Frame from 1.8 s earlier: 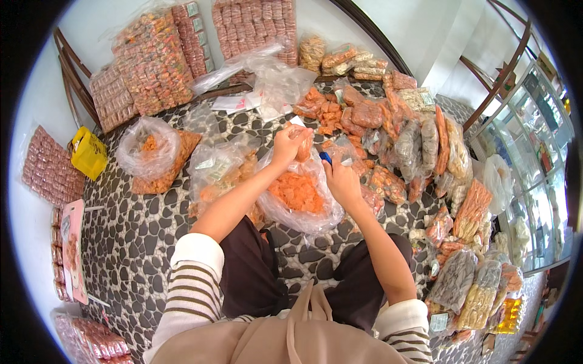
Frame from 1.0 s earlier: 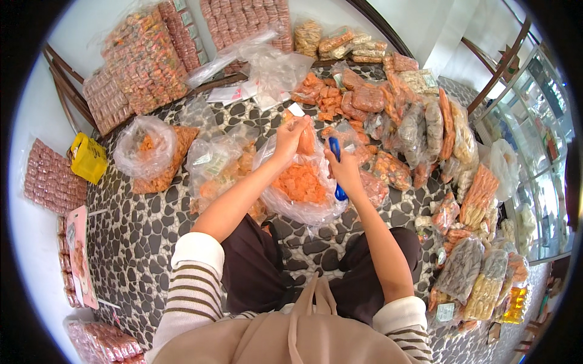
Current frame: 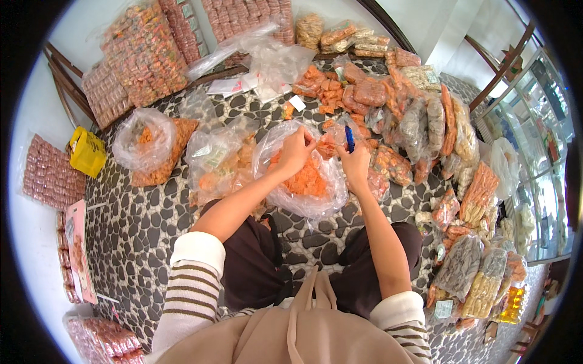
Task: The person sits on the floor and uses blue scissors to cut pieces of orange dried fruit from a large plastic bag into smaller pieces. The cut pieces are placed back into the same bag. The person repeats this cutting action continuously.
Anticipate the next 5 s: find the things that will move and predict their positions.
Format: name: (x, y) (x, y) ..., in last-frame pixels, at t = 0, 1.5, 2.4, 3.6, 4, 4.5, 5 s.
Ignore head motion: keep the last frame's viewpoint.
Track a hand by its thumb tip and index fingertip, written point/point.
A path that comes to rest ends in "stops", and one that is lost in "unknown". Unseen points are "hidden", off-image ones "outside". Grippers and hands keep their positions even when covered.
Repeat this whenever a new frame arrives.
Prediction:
blue cutter: (350, 144) (319, 157) (357, 188) (405, 176) (401, 148) (387, 139) (406, 170)
small orange snack packet: (325, 146) (298, 158) (251, 140) hidden hidden hidden hidden
clear labelled snack bag: (377, 185) (377, 185) (377, 185) (387, 165) (384, 174) (373, 172) (361, 176)
left hand: (315, 140)/(307, 140) (292, 147)/(290, 158) (263, 157)/(261, 149) (372, 173)/(372, 158) (364, 161)/(369, 156) (370, 168)/(363, 154) (349, 169)/(345, 168)
right hand: (341, 146)/(347, 151) (307, 160)/(311, 160) (349, 178)/(349, 182) (396, 178)/(402, 172) (390, 161)/(394, 159) (375, 149)/(379, 155) (399, 168)/(397, 169)

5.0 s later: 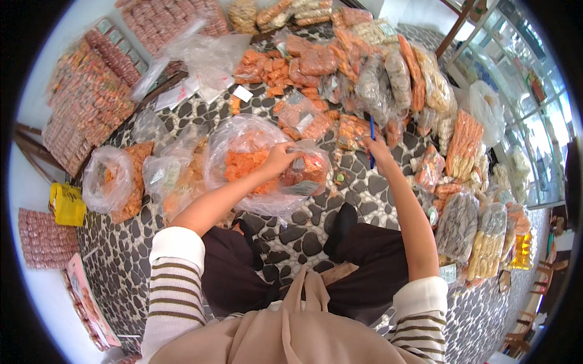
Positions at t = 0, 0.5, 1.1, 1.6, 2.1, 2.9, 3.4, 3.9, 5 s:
blue cutter: (373, 139) (339, 171) stops
clear labelled snack bag: (306, 169) (310, 167) (305, 154) (292, 163) (299, 171) (297, 150) (289, 140) (290, 140) (288, 166)
left hand: (304, 155)/(300, 154) (310, 155)/(305, 157) (310, 136)/(306, 134) (306, 146)/(300, 136) (304, 157)/(298, 152) (295, 140)/(287, 129) (284, 118)/(279, 113) (267, 103)/(267, 102) (294, 155)/(285, 140)
right hand: (364, 139)/(362, 140) (337, 179)/(345, 171) (322, 128)/(326, 121) (303, 125)/(308, 124) (325, 117)/(329, 118) (332, 107)/(337, 109) (307, 115)/(313, 111) (321, 109)/(321, 111) (320, 123)/(324, 116)

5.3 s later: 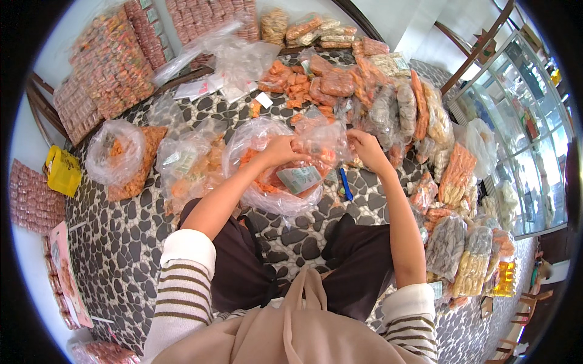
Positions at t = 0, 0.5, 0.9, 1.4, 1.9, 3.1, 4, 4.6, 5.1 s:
clear labelled snack bag: (310, 164) (297, 192) (313, 195) (310, 191) (320, 169) (336, 179) (338, 174) (347, 159) (350, 152)
left hand: (306, 160)/(297, 149) (305, 179)/(291, 171) (316, 180)/(309, 176) (307, 173)/(295, 178) (314, 155)/(312, 159) (330, 169)/(338, 177) (329, 166)/(324, 167) (340, 147)/(339, 150) (341, 152)/(343, 156)
right hand: (348, 140)/(347, 140) (320, 174)/(321, 169) (333, 177)/(332, 168) (321, 172)/(319, 162) (334, 127)/(340, 119) (349, 166)/(347, 157) (350, 155)/(351, 154) (364, 137)/(364, 136) (375, 148)/(373, 146)

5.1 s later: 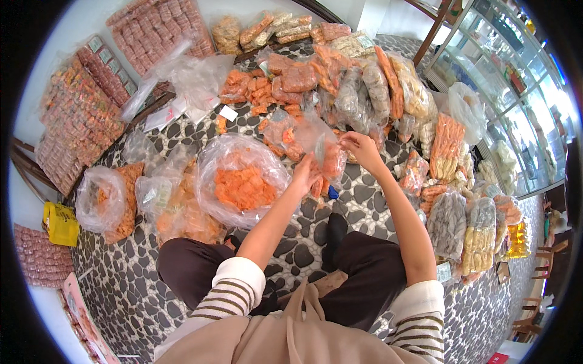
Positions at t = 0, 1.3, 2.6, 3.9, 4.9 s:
blue cutter: (332, 192) (332, 192) hidden (330, 192) (307, 136)
clear labelled snack bag: (322, 150) (319, 151) (174, 145) (165, 196) (165, 196)
small orange snack packet: hidden hidden hidden (320, 186) (279, 143)
left hand: (312, 152)/(316, 156) (315, 158)/(321, 162) (179, 173)/(164, 171) (322, 196)/(319, 177) (274, 137)/(278, 134)
right hand: (343, 143)/(342, 141) (336, 162)/(354, 129) (232, 179)/(222, 145) (329, 197)/(335, 184) (315, 146)/(318, 137)

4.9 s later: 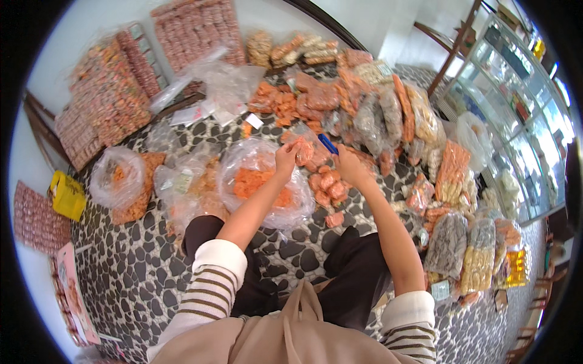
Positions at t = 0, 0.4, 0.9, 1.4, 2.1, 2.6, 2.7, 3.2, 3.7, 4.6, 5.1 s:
blue cutter: (329, 145) (261, 141) (272, 155) (269, 137) (270, 138) (262, 144) (260, 146) (263, 145) (276, 147) (270, 153) (276, 156)
small orange snack packet: (302, 150) (255, 143) (241, 132) (261, 149) (268, 156) (267, 163) (267, 165) (265, 166) (266, 169) (254, 159) (260, 162)
left hand: (298, 144)/(301, 142) (250, 133)/(252, 133) (231, 125)/(235, 124) (260, 143)/(258, 140) (263, 164)/(264, 158) (263, 172)/(261, 164) (264, 172)/(262, 164) (260, 174)/(255, 166) (255, 170)/(252, 166) (246, 158)/(245, 153) (253, 168)/(249, 160)
right hand: (334, 155)/(337, 147) (282, 157)/(277, 139) (286, 165)/(288, 155) (268, 151)/(275, 147) (275, 149)/(278, 147) (271, 154)/(273, 148) (271, 154)/(274, 149) (272, 154)/(277, 150) (279, 158)/(286, 161) (266, 158)/(270, 160) (271, 160)/(273, 158)

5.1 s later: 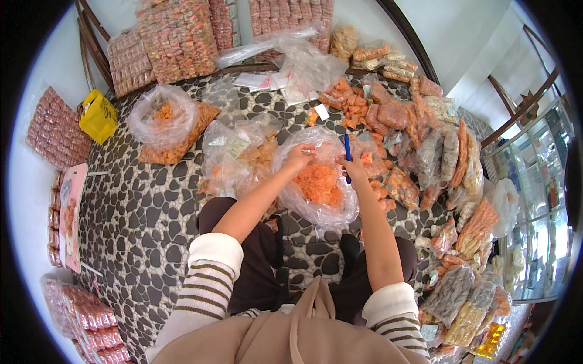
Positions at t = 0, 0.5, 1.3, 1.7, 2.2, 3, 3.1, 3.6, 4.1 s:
blue cutter: (348, 157) (344, 158) (379, 227) (374, 227) (384, 219) (361, 144) (350, 140) (345, 136) (341, 138)
small orange snack packet: (325, 155) (310, 152) hidden hidden hidden hidden hidden hidden hidden
small orange snack packet: hidden hidden (357, 240) (352, 235) (365, 226) (331, 128) (329, 127) (334, 134) (327, 125)
left hand: (317, 158)/(315, 149) (301, 154)/(299, 148) (370, 216)/(371, 212) (356, 227)/(358, 219) (366, 226)/(366, 216) (329, 116)/(330, 117) (326, 115)/(328, 117) (334, 120)/(336, 121) (323, 114)/(326, 116)
right hand: (337, 157)/(339, 157) (343, 164)/(350, 152) (368, 232)/(376, 235) (363, 233)/(370, 233) (378, 222)/(380, 223) (363, 163)/(365, 138) (357, 160)/(358, 135) (351, 156)/(353, 135) (352, 162)/(351, 140)

